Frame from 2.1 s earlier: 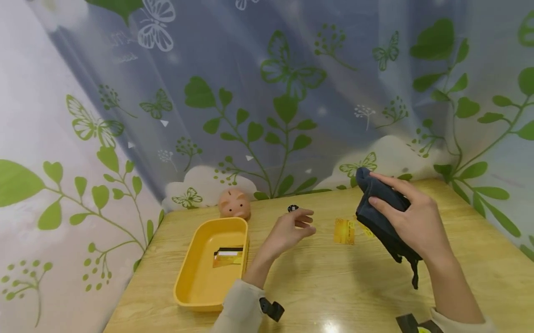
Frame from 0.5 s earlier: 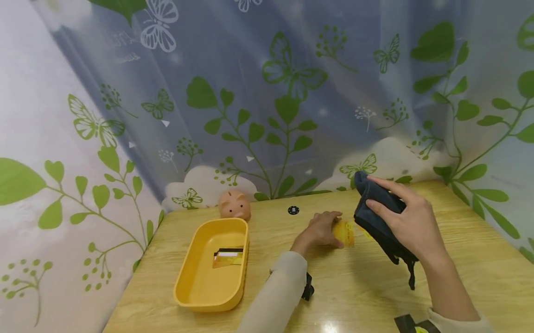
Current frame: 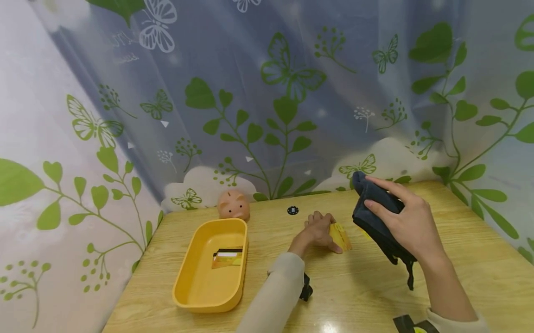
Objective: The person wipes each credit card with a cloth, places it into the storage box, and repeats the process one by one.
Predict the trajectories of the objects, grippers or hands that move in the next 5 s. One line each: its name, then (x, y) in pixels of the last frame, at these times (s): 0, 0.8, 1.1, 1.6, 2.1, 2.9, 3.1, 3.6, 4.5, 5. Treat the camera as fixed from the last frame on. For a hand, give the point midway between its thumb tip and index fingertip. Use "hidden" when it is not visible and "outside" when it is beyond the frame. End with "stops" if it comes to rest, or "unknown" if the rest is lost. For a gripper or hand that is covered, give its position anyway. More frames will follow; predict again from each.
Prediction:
dark blue cloth: (380, 223) (378, 224) (378, 224) (376, 224) (367, 227) (325, 240) (324, 241) (326, 241) (355, 228) (336, 232)
yellow credit card: (340, 237) (328, 240) (323, 236) (317, 229) (309, 216) (314, 203) (316, 204) (316, 202) (302, 209) (301, 213)
left hand: (335, 233) (323, 227) (318, 221) (308, 215) (298, 205) (303, 210) (304, 210) (303, 210) (293, 209) (297, 210)
right hand: (361, 188) (359, 188) (358, 188) (355, 189) (346, 193) (306, 216) (303, 218) (307, 216) (334, 200) (317, 207)

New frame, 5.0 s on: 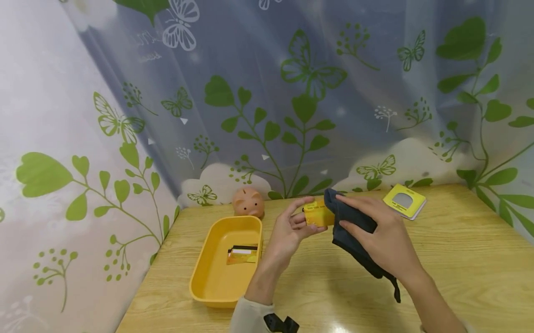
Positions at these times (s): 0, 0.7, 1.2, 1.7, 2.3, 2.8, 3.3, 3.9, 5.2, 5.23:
dark blue cloth: (355, 234) (339, 247) (356, 237) (371, 230) (335, 247) (343, 245) (369, 231) (370, 228) (356, 233) (355, 233)
yellow credit card: (320, 214) (329, 208) (317, 212) (315, 210) (326, 207) (321, 207) (318, 209) (314, 205) stops
left hand: (314, 210) (315, 211) (309, 210) (304, 209) (312, 211) (312, 209) (307, 209) stops
right hand: (336, 208) (318, 223) (335, 212) (349, 202) (315, 224) (322, 220) (347, 204) (351, 199) (336, 207) (336, 207)

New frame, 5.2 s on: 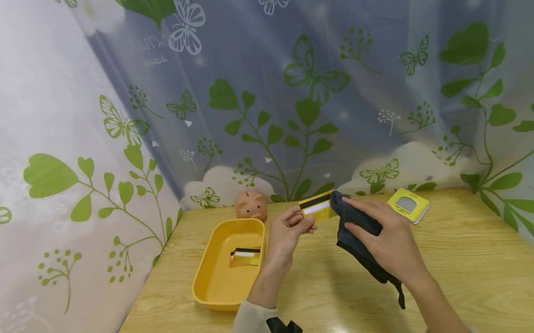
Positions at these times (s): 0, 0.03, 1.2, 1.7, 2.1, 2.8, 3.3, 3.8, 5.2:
dark blue cloth: (360, 236) (360, 236) (345, 247) (360, 239) (373, 234) (342, 248) (340, 250) (350, 244) (337, 250)
yellow credit card: (319, 206) (319, 206) (334, 209) (324, 215) (326, 213) (331, 208) stops
left hand: (309, 209) (309, 208) (319, 214) (316, 211) stops
right hand: (340, 210) (340, 210) (325, 222) (338, 213) (351, 206) (322, 223) (320, 225) (330, 219) (318, 226)

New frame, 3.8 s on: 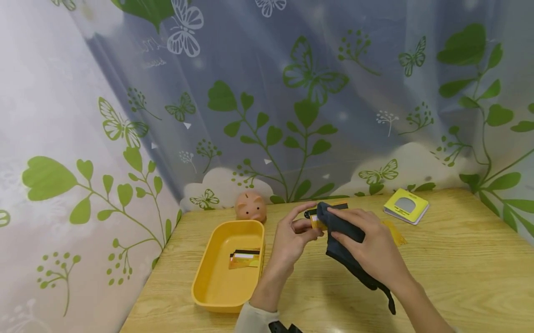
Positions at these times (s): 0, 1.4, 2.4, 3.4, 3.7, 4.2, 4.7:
dark blue cloth: (349, 245) (335, 251) (374, 234) (386, 231) (394, 237) (418, 255) (432, 250)
yellow credit card: (329, 209) (330, 210) (327, 215) (283, 211) (258, 213) (236, 231) (236, 250)
left hand: (317, 214) (313, 213) (312, 212) (271, 208) (249, 210) (230, 225) (229, 242)
right hand: (328, 220) (317, 227) (352, 205) (366, 199) (371, 206) (392, 220) (408, 217)

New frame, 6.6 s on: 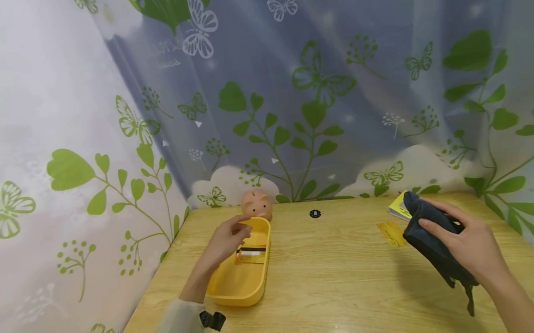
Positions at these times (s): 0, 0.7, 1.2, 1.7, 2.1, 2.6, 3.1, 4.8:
dark blue cloth: (433, 240) (429, 224) (434, 224) (435, 223) (432, 220) (430, 220) (427, 222) (426, 226)
yellow credit card: (393, 233) (393, 233) (393, 233) (393, 233) (393, 233) (399, 231) hidden (377, 237)
left hand: (252, 221) (317, 208) (344, 215) (368, 223) (383, 226) (388, 229) unknown
right hand: (413, 206) (416, 190) (421, 190) (422, 189) (420, 187) (418, 188) (414, 188) (411, 192)

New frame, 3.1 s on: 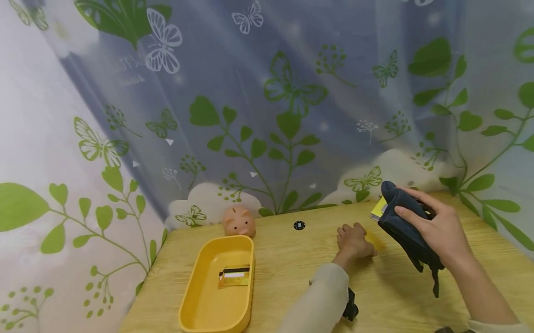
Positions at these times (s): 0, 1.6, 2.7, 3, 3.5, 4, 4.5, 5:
dark blue cloth: (407, 228) (406, 233) (374, 245) (359, 251) (333, 268) (341, 264) (365, 257) (345, 263)
yellow credit card: hidden (360, 247) (326, 225) (318, 230) (324, 228) (308, 240) (308, 239) (307, 245)
right hand: (392, 194) (390, 198) (352, 214) (335, 222) (310, 243) (319, 239) (339, 229) (323, 236)

